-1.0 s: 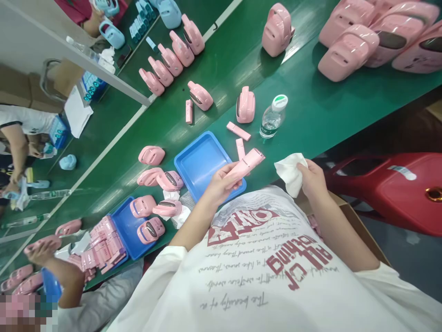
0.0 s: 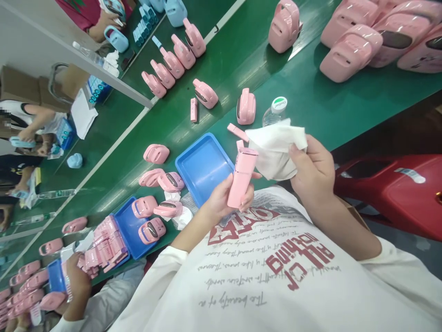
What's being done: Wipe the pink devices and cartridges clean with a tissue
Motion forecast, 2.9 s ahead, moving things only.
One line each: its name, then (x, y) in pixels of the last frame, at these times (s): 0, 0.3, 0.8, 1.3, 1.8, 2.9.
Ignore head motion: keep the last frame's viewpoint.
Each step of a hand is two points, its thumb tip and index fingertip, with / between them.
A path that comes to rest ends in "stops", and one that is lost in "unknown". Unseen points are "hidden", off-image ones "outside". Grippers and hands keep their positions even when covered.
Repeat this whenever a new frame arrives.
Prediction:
white tissue: (275, 149) (261, 153) (274, 151) (267, 124) (277, 139) (254, 169)
left hand: (232, 173)/(261, 178) (238, 182)/(257, 190) (234, 183)/(260, 182) (210, 166)/(257, 163) (236, 175)/(245, 171) (248, 165)/(252, 172)
right hand: (290, 149)/(276, 141) (259, 166)/(253, 166) (288, 141)/(284, 156) (263, 166)/(252, 151) (293, 130)/(286, 118) (244, 166)/(244, 169)

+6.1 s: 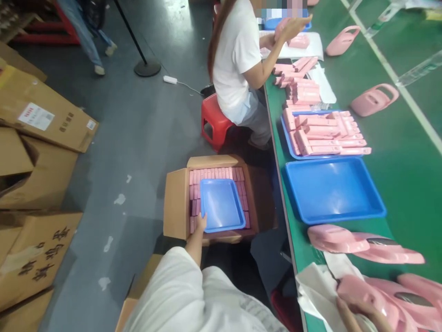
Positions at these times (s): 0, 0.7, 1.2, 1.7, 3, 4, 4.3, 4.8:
white tissue: hidden (414, 199) (356, 157) (352, 157) (399, 178) outside outside outside
empty blue tray: (222, 205) (222, 189) (232, 191) stops
blue tray of pink cartridges: (323, 134) (323, 134) (321, 134) (318, 135) (355, 139) outside outside outside
left hand: (207, 211)/(204, 210) (213, 192)/(210, 192) (262, 141)/(260, 140) (275, 130)/(275, 134) (302, 123)/(297, 129) outside/(428, 318) outside outside

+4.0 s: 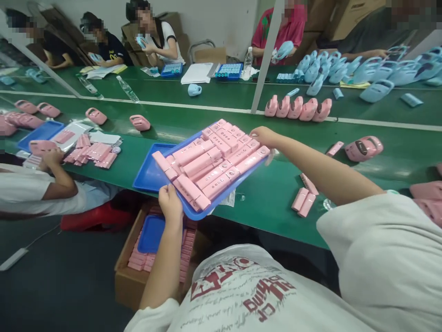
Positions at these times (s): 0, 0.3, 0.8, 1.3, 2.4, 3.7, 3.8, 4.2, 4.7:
white tissue: (271, 156) (300, 171) (299, 177) (298, 179) (297, 184) (306, 168) (295, 152) (275, 142) (269, 151)
blue tray of pink cartridges: (211, 166) (254, 186) (264, 198) (260, 198) stops
pink cartridge: (309, 184) (309, 184) (309, 184) (309, 184) hidden hidden hidden (258, 140) (258, 140)
pink device with handle: hidden (324, 181) (324, 181) (324, 181) (324, 181) (322, 163) (306, 145) (274, 135) (263, 136)
left hand: (169, 184)/(172, 188) (217, 208)/(217, 213) (247, 226)/(245, 228) (254, 227)/(254, 234) (240, 189)/(240, 191) unknown
right hand: (248, 139)/(248, 140) (276, 155)/(274, 158) (276, 168)/(275, 171) (267, 169)/(267, 171) (301, 186)/(296, 181) (313, 159)/(311, 160) (300, 144)/(300, 145) (277, 135)/(278, 134) (271, 143)/(273, 138)

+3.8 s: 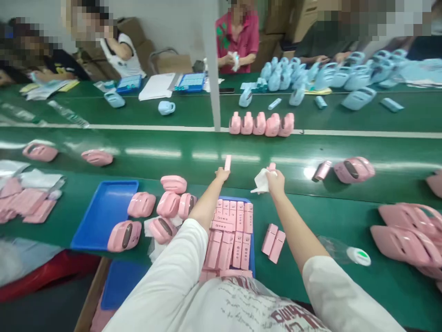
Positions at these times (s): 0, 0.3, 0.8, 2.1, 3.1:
white tissue: (261, 182) (240, 170) (236, 179) (237, 173) (263, 231)
pink device with handle: (272, 172) (239, 161) (228, 163) (235, 165) (227, 170)
pink device with handle: (186, 205) (186, 205) (188, 209) (190, 209) (145, 187)
right hand: (265, 174)/(266, 173) (241, 163)/(242, 160) (236, 172)/(239, 164) (237, 167)/(242, 162) (265, 224)/(269, 216)

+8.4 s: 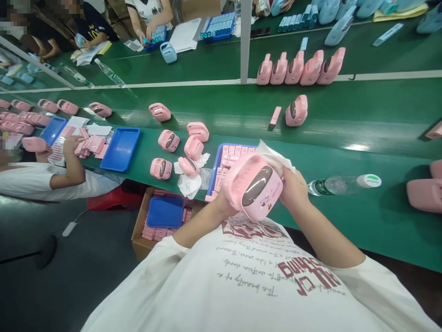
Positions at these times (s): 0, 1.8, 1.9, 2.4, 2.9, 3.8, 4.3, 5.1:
white tissue: (275, 157) (265, 173) (279, 158) (276, 159) (278, 175) (290, 169) (272, 153) (286, 149)
pink device with handle: (253, 185) (250, 174) (257, 176) (265, 179) (256, 167) (258, 159) (262, 162) (269, 168)
left hand: (245, 172)/(260, 173) (248, 160)/(262, 164) (247, 157)/(267, 163) (249, 166)/(265, 177) (240, 165)/(251, 165) (236, 159)/(254, 160) unknown
right hand: (277, 164)/(261, 163) (267, 191)/(256, 174) (283, 167)/(268, 162) (272, 161)/(271, 165) (277, 190)/(291, 161) (307, 156)/(289, 150) (268, 179)/(257, 164) (288, 154)/(283, 165)

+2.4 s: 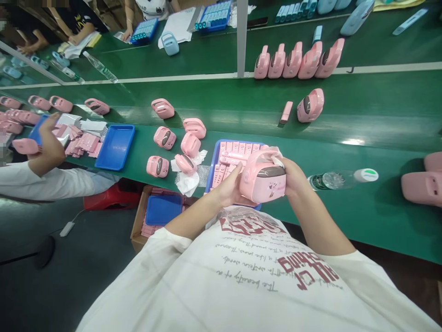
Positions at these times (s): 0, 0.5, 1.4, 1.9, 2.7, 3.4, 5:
white tissue: (274, 155) (276, 171) (288, 165) (270, 149) (283, 145) (297, 181) (269, 119)
pink device with handle: (263, 176) (254, 164) (255, 155) (259, 159) (266, 165) (269, 166) (264, 103)
left hand: (246, 163)/(263, 174) (237, 162)/(249, 162) (233, 156)/(252, 157) unknown
right hand: (270, 158)/(269, 162) (275, 187)/(289, 157) (304, 151)/(287, 146) (265, 176)/(254, 161) (285, 150)/(280, 161) (295, 167)/(296, 146) (268, 106)/(270, 105)

